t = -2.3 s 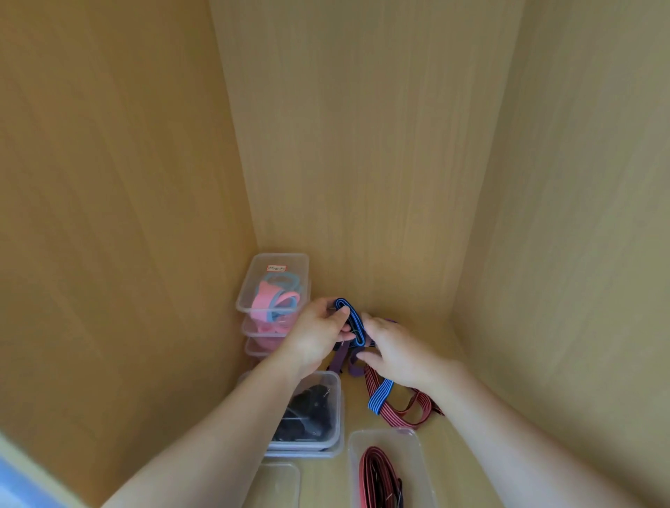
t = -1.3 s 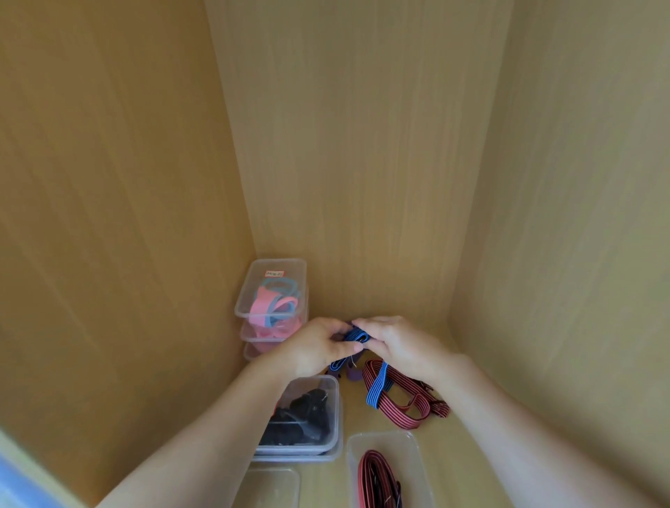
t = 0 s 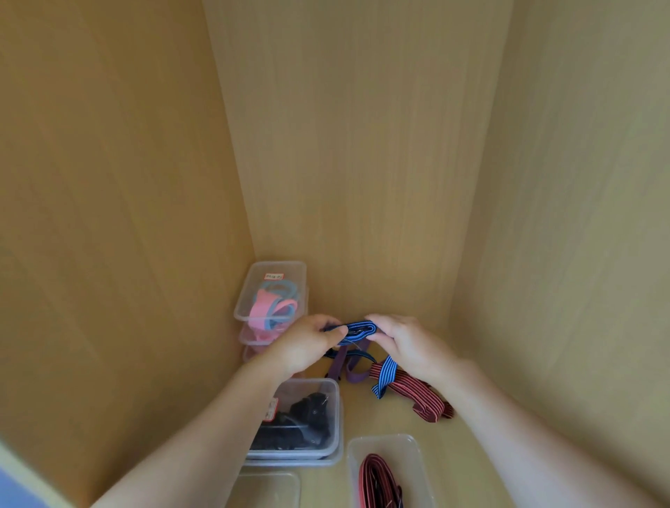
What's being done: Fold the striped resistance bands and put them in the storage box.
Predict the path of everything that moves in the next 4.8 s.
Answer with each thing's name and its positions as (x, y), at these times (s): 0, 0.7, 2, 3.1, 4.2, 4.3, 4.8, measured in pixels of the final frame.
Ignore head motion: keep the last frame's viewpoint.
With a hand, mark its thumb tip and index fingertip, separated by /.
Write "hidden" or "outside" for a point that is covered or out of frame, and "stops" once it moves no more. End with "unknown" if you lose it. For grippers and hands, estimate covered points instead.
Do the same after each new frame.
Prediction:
blue striped resistance band: (359, 331) (356, 324) (355, 318) (347, 313) (359, 339) (359, 342) (356, 326)
left hand: (346, 325)/(348, 329) (356, 316)/(357, 314) (364, 308)/(363, 314) (339, 290)/(347, 287) (369, 310)/(368, 322) (367, 310)/(367, 324) (345, 291)/(355, 301)
right hand: (365, 329)/(363, 328) (367, 322)/(358, 293) (365, 313)/(352, 300) (341, 340)/(343, 316) (372, 325)/(379, 331) (371, 329)/(377, 334) (351, 355)/(351, 310)

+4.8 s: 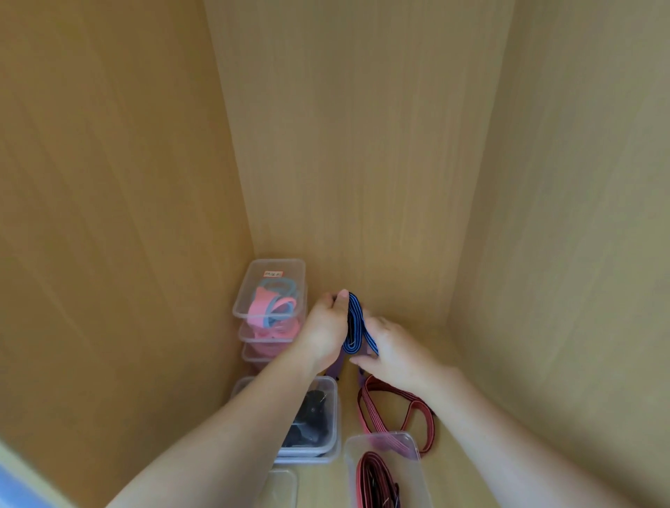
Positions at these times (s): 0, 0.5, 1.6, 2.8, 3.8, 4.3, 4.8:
blue striped resistance band: (355, 324) (357, 331) (365, 327) (374, 353) (401, 443) (417, 485) (418, 498)
left hand: (344, 289)/(354, 299) (346, 304)/(348, 325) (352, 311)/(358, 308) (366, 346)/(368, 341) (392, 475)/(400, 424) (397, 492)/(425, 452) (421, 493)/(419, 489)
right hand: (350, 353)/(350, 308) (369, 341)/(359, 312) (353, 359)/(360, 293) (393, 375)/(375, 334) (420, 467)/(416, 421) outside/(431, 469) outside/(419, 485)

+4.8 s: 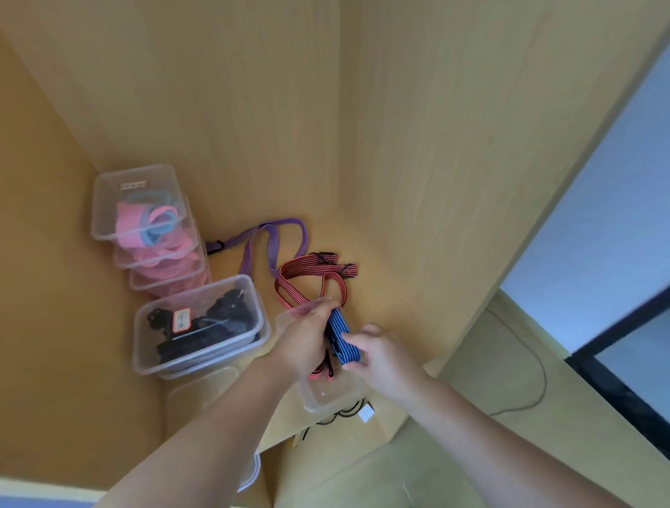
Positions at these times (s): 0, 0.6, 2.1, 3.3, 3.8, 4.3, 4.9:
blue striped resistance band: (341, 336) (341, 339) (324, 317) stops
red and black striped resistance band: (313, 272) (313, 272) (290, 274) (299, 245) (299, 225) (316, 228) (306, 231)
left hand: (343, 330)/(340, 329) (321, 327)/(330, 304) (259, 275)/(266, 271) (249, 209)/(246, 193) (275, 197)/(269, 176) (250, 201)/(240, 204) (250, 200)/(244, 204)
right hand: (343, 359)/(340, 325) (346, 357)/(338, 332) (310, 267)/(308, 274) (278, 183)/(252, 181) (282, 143)/(252, 138) (259, 159)/(259, 150) (258, 188)/(273, 186)

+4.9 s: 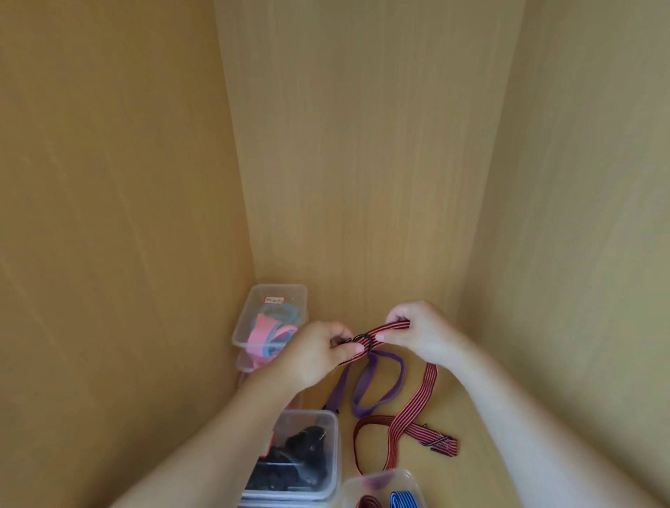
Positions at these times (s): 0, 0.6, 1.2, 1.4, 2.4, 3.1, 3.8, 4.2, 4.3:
red and black striped resistance band: (411, 403) (406, 391) (373, 356) (363, 365) (349, 357) (356, 386) (364, 360) (366, 361) (364, 367)
left hand: (362, 346)/(356, 349) (354, 322)/(346, 328) (359, 344)/(348, 352) (369, 370)/(356, 366) (346, 342)/(347, 343) (372, 362)/(371, 365) (350, 336)/(359, 347) (350, 337)/(354, 346) (364, 356)/(365, 359)
right hand: (373, 336)/(388, 339) (364, 352)/(348, 322) (369, 354)/(362, 356) (369, 363)/(359, 365) (365, 379)/(345, 350) (369, 359)/(371, 363) (367, 385)/(361, 365) (375, 364)/(373, 350) (373, 369)/(370, 359)

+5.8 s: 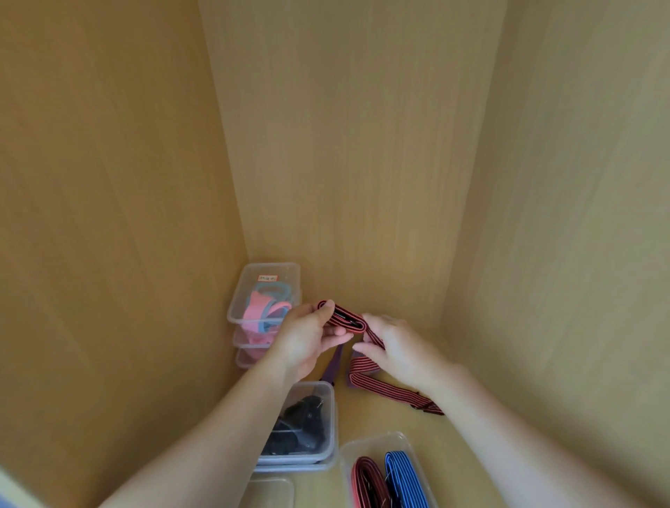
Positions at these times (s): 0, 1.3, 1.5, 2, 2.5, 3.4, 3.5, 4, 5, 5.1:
red and black striped resistance band: (345, 318) (344, 316) (346, 314) (357, 317) (359, 330) (359, 337) (357, 329) (355, 312) (357, 330) (359, 324)
left hand: (335, 304)/(341, 313) (340, 302)/(342, 300) (339, 302)/(338, 298) (338, 292)/(345, 306) (353, 313)/(357, 326) (363, 327)/(361, 333) (358, 316)/(358, 324) (347, 299)/(350, 308) (363, 329)/(358, 333) (361, 322)/(359, 327)
right hand: (356, 340)/(360, 335) (362, 331)/(350, 328) (355, 337)/(345, 322) (360, 336)/(366, 329) (363, 338)/(366, 328) (378, 325)/(373, 330) (380, 328)/(363, 324) (351, 338)/(352, 323) (368, 330)/(360, 309) (370, 324)/(365, 298)

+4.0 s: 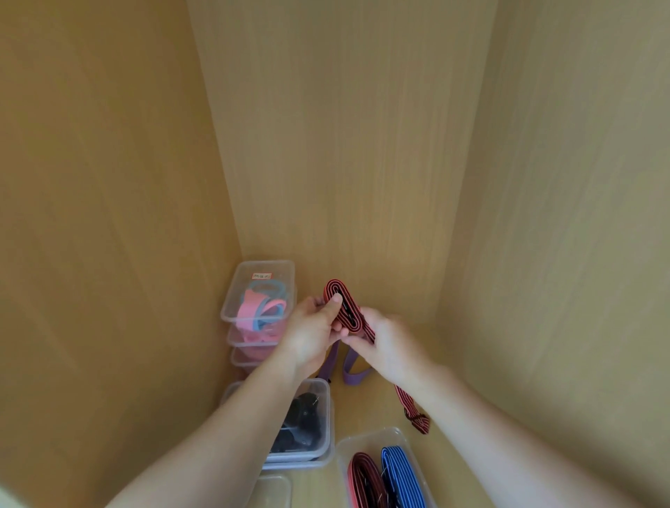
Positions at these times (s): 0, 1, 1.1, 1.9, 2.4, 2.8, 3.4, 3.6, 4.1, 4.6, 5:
red and black striped resistance band: (347, 309) (349, 327) (351, 321) (352, 330) (360, 318) (365, 321) (369, 333) (368, 342) (361, 321) (359, 334) (378, 372)
left hand: (339, 296)/(342, 305) (355, 325)/(351, 329) (353, 319)/(351, 323) (357, 307)/(358, 315) (345, 291)/(345, 305) (350, 309)/(353, 318) (361, 330)/(360, 327) (367, 331)/(363, 339) (361, 310)/(359, 310) (355, 314)/(357, 324) (371, 348)/(380, 359)
right hand: (343, 334)/(344, 319) (360, 326)/(352, 305) (362, 321)/(357, 294) (366, 321)/(349, 291) (349, 340)/(350, 308) (371, 332)/(357, 304) (378, 334)/(366, 302) (378, 331)/(358, 302) (380, 333)/(352, 319) (384, 367)/(358, 332) (383, 402)/(382, 361)

